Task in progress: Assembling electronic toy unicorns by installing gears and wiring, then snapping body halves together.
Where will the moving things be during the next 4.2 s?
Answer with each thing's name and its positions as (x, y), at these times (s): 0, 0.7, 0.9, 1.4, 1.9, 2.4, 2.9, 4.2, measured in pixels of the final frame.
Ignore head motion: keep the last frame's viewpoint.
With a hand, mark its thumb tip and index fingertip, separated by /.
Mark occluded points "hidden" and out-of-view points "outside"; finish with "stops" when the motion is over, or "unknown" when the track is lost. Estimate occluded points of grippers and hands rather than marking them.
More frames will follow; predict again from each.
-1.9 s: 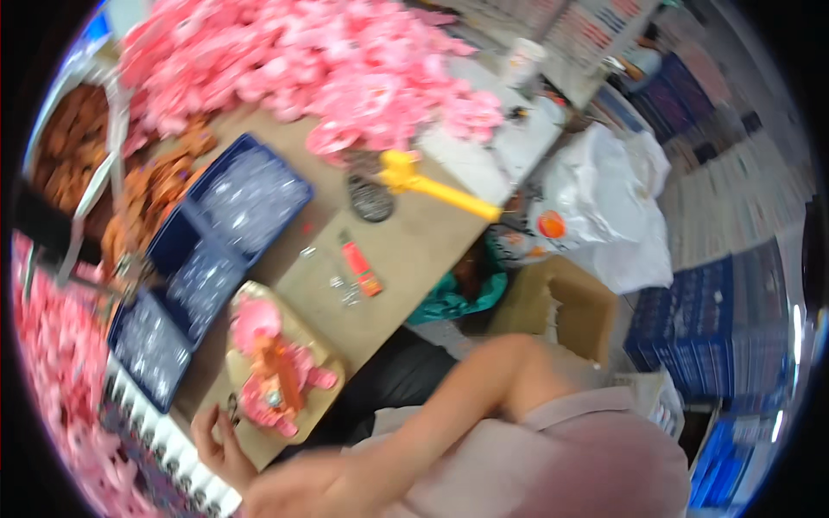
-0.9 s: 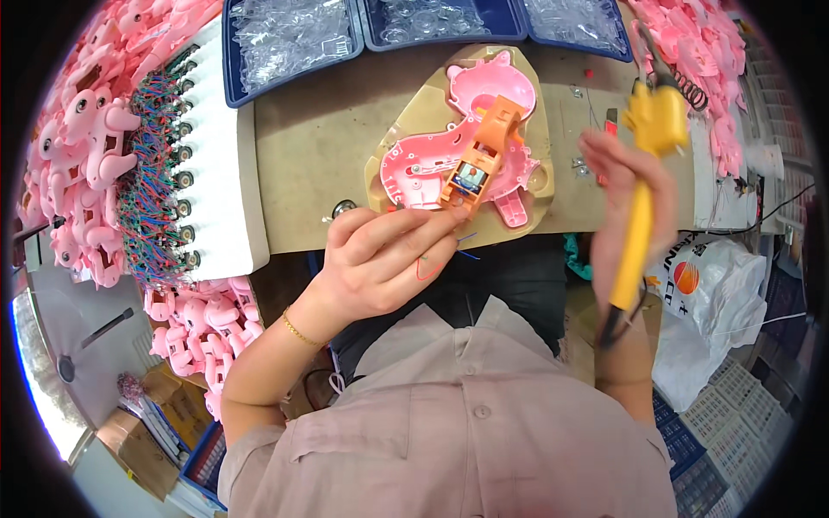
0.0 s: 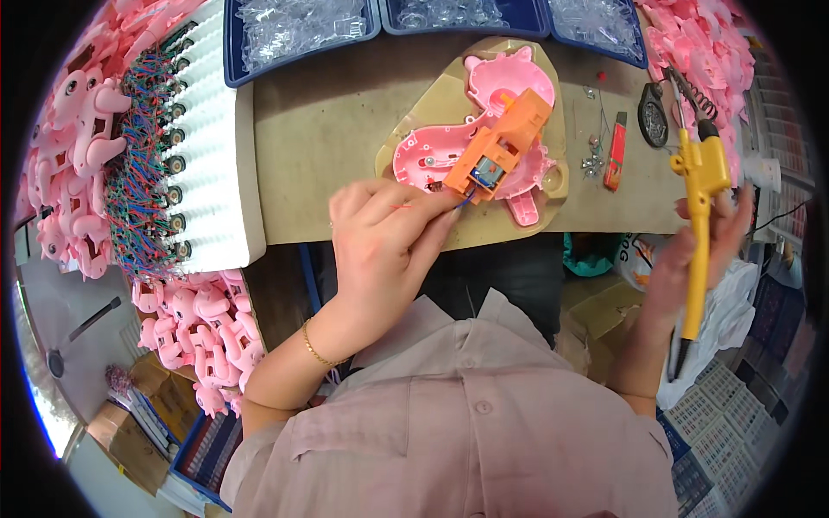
yellow soldering iron: (702, 171) (590, 321) (578, 308) (566, 309) (615, 318) (618, 289) (600, 284) (658, 254)
small round speaker with coloured wire harness: hidden (402, 240) (403, 238) (405, 238) hidden hidden hidden (365, 210)
left hand: (443, 219)/(447, 205) (446, 217)/(442, 207) (438, 214)/(436, 203) (440, 214)/(436, 204) (437, 214)/(440, 202) (459, 206)/(450, 202) (455, 207)/(449, 203) (382, 190)/(365, 180)
right hand: (695, 220)/(720, 176) (573, 363)/(622, 314) (561, 352)/(574, 287) (567, 348)/(560, 285) (602, 373)/(623, 299) (609, 353)/(673, 281) (591, 352)/(649, 282) (651, 328)/(702, 262)

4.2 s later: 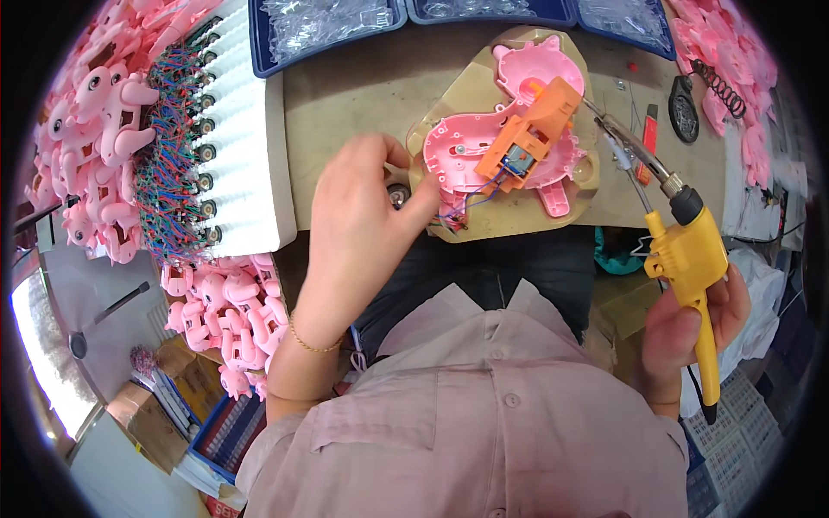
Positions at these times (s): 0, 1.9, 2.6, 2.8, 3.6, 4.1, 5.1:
yellow soldering iron: (688, 254) (693, 227) (619, 204) (639, 212) (695, 197) (676, 279) (613, 305)
small round speaker with coloured wire harness: (398, 197) (401, 211) (410, 214) (407, 212) (421, 235) hidden hidden
left hand: (415, 177)/(398, 167) (447, 251)/(427, 243) (474, 297)/(480, 267) (478, 279)/(494, 246) (487, 215)/(483, 200) (496, 194)/(490, 185) (495, 194)/(487, 188)
right hand: (677, 329)/(730, 264) (654, 284)/(664, 240) (518, 266)/(565, 269) (526, 272)/(575, 273) (625, 264)/(666, 207) (674, 353)/(708, 281) (632, 337)/(593, 287)

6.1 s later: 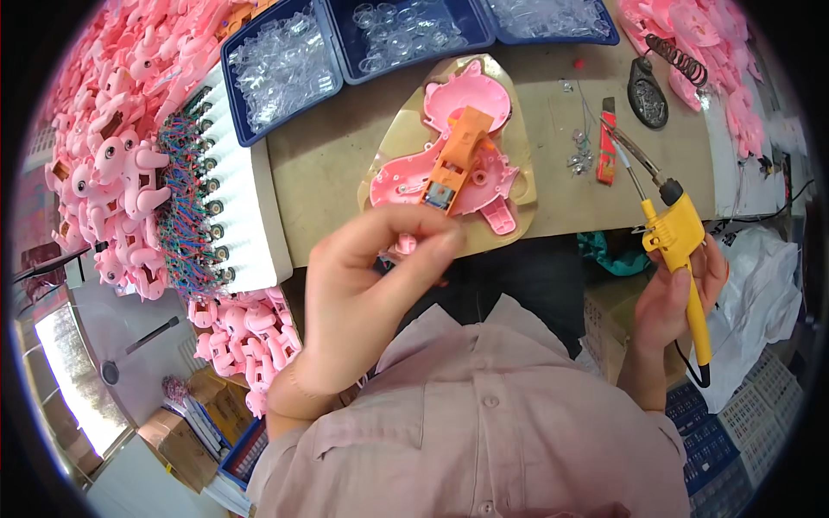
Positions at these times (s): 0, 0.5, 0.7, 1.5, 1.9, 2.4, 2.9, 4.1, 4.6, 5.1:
yellow soldering iron: (676, 232) (686, 214) (663, 193) (618, 253) (607, 255) (572, 267) (573, 281) (718, 113) stops
orange gearbox module: (456, 161) (418, 187) (426, 185) (426, 185) (426, 185) (426, 185) (426, 185) (426, 185) (360, 195) (484, 176)
small round speaker with coloured wire harness: hidden (360, 265) (382, 254) (382, 254) (382, 254) (382, 254) (382, 254) (382, 254) (335, 257) (322, 190)
left hand: (452, 250)/(451, 234) (403, 152)/(404, 141) (392, 189)/(393, 175) (444, 236)/(438, 230) (438, 209)/(431, 205) stops
right hand: (682, 271)/(707, 231) (694, 250)/(711, 215) (682, 236)/(700, 195) (616, 340)/(672, 258) (612, 345)/(670, 258) (591, 338)/(604, 256) (575, 342)/(604, 260) (573, 193)/(572, 179) (335, 147)/(348, 126) (522, 143)/(525, 140)

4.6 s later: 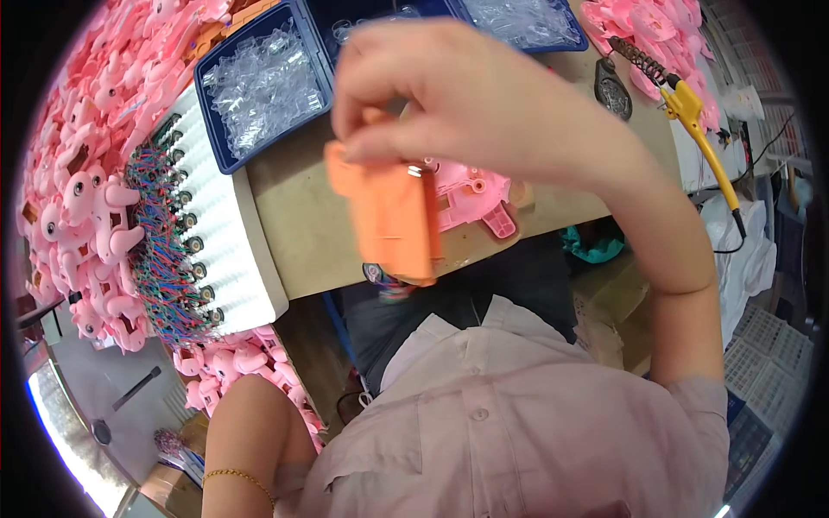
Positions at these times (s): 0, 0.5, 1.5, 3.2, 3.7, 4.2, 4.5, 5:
orange gearbox module: (386, 207) (491, 183) hidden (464, 202) (469, 220) (450, 257) stops
small round speaker with coloured wire harness: (374, 272) (335, 207) (367, 131) (359, 142) (380, 117) (389, 110) (367, 116) (355, 113)
right hand: (361, 158)/(370, 137) (528, 149)/(529, 146) (421, 225)/(396, 200) (465, 186)/(444, 145) (507, 224)/(513, 208) (415, 161)/(401, 154) (398, 176)/(392, 168) (389, 146)/(375, 130)

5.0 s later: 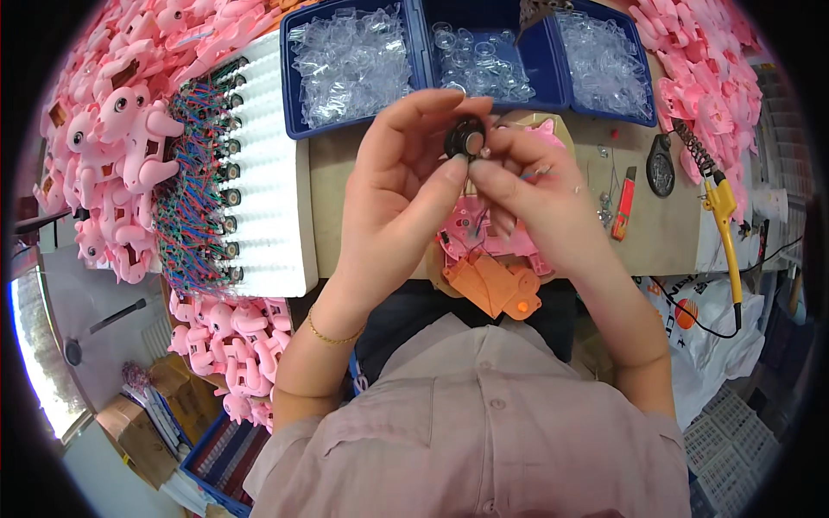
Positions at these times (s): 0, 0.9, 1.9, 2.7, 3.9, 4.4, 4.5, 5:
small round speaker with coloured wire harness: (466, 139) (444, 164) (461, 154) (391, 161) (437, 156) (458, 156) stops
left hand: (457, 164)/(446, 87) (445, 188)/(432, 207) (469, 182)/(470, 119) (389, 180)/(397, 133) (497, 211)/(485, 193) (490, 189)/(485, 178) (489, 187)/(487, 172) (500, 164)/(500, 153)
right hand: (476, 173)/(462, 150) (523, 187)/(510, 179) (472, 226)/(466, 220) (526, 184)/(511, 179) (552, 200)/(533, 160) (516, 141)/(521, 124) (516, 139)/(516, 129) (521, 153)/(522, 143)

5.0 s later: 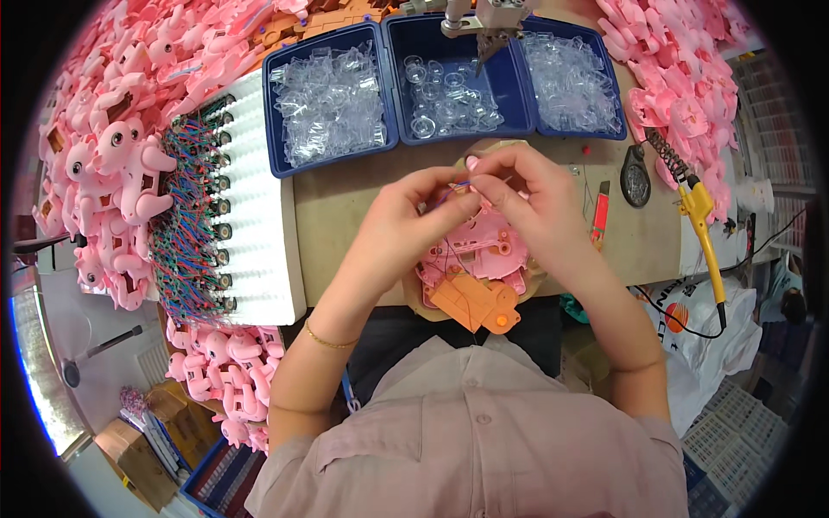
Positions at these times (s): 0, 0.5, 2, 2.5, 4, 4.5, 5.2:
orange gearbox module: (474, 302) (474, 302) (474, 302) (474, 302) (475, 261) (474, 255) (485, 250)
left hand: (466, 193)/(468, 181) (475, 186)/(474, 183) (460, 229)/(460, 182) (454, 222)/(451, 205) (414, 202)/(419, 187) (420, 296)/(430, 268) (450, 286)/(487, 238)
right hand: (484, 181)/(485, 171) (503, 161)/(492, 157) (529, 266)/(523, 254) (475, 253)/(475, 242) (502, 282)/(476, 233) (508, 280)/(471, 227) (515, 267)/(517, 224)

